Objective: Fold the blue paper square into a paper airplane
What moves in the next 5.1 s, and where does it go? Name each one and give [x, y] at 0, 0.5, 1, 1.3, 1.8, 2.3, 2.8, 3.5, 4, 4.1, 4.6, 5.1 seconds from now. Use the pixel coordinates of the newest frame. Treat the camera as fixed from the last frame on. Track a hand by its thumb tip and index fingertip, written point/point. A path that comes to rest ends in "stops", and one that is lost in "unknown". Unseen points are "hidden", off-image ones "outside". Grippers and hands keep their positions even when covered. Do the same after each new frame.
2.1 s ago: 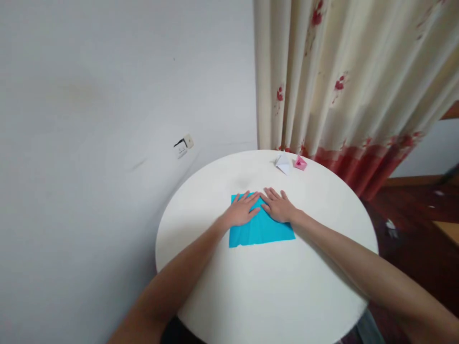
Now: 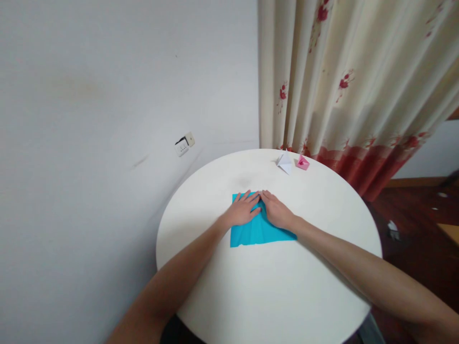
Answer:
left hand: [262, 210]/[263, 197] [255, 200]/[257, 191] [261, 203]/[263, 194] [259, 202]/[259, 193] [259, 208]/[262, 196] stops
right hand: [266, 206]/[260, 193] [262, 208]/[257, 198] [261, 208]/[257, 197] [261, 208]/[257, 197] [261, 208]/[260, 195] [272, 200]/[271, 189] [282, 189]/[277, 179] [260, 208]/[258, 196] [260, 209]/[256, 198] unknown

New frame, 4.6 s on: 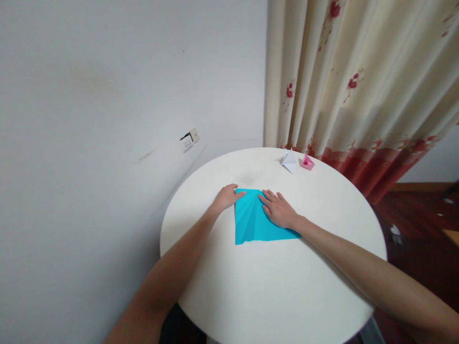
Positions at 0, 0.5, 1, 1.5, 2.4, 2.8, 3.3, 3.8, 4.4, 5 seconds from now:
left hand: [244, 192]/[239, 186] [255, 197]/[259, 191] [257, 205]/[260, 204] [254, 208]/[264, 208] [256, 209]/[265, 207] [252, 208]/[263, 212] [251, 206]/[263, 210] [257, 204]/[262, 195] [251, 209]/[254, 197] [257, 206]/[264, 201]

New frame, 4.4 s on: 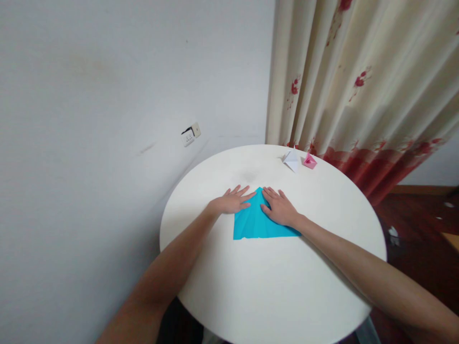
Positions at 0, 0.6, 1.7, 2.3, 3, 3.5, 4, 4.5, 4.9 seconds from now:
left hand: [251, 206]/[255, 194] [257, 202]/[264, 198] [261, 201]/[266, 199] [260, 202]/[266, 200] [263, 204]/[266, 199] stops
right hand: [261, 205]/[261, 191] [261, 205]/[261, 191] [265, 201]/[263, 189] [285, 190]/[286, 186] [269, 204]/[270, 186] stops

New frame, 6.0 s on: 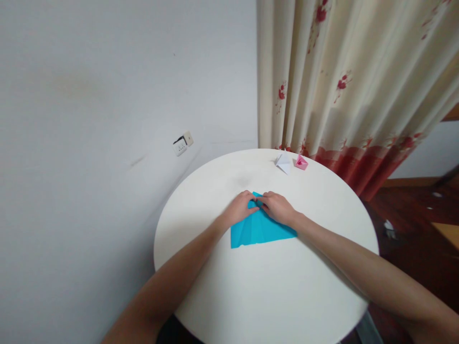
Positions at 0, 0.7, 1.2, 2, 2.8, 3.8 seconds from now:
left hand: [258, 208]/[258, 204] [251, 201]/[255, 196] [245, 218]/[244, 196] [234, 222]/[238, 195] [255, 210]/[260, 210] [245, 209]/[260, 210]
right hand: [262, 206]/[258, 205] [264, 210]/[254, 212] [264, 210]/[255, 212] [264, 210]/[255, 212] [263, 211]/[258, 215] [269, 200]/[267, 196]

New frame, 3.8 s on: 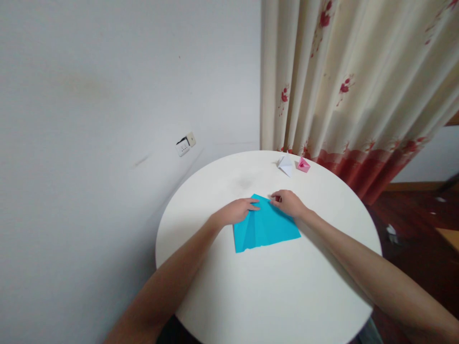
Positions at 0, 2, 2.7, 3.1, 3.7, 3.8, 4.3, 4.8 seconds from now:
blue paper sheet: [264, 225] [259, 226] [262, 227] [267, 221] [270, 219] [269, 217] [274, 214] [272, 211]
left hand: [247, 210]/[261, 211] [251, 204]/[259, 197] [254, 214]/[262, 217] [255, 213]/[262, 209] [258, 211]/[259, 197] [259, 211]/[259, 198] stops

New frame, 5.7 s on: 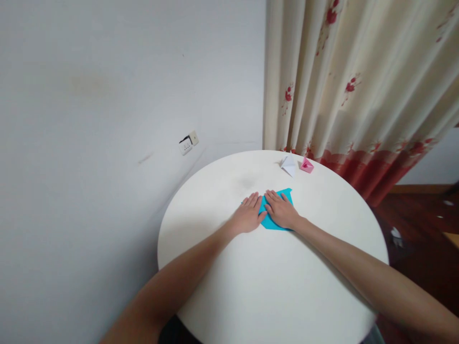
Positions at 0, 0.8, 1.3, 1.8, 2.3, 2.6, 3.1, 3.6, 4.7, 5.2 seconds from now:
blue paper sheet: [274, 212] [273, 210] [275, 210] [276, 210] [275, 210] [277, 208] [274, 210] [273, 208] [273, 201] [272, 200]
left hand: [266, 212]/[262, 198] [260, 207]/[262, 195] [264, 215]/[267, 203] [265, 215]/[267, 203] [265, 215]/[264, 200] [265, 214]/[263, 200] [265, 215]/[264, 200] [256, 218]/[248, 201] [260, 210]/[265, 199] [259, 209]/[265, 197]

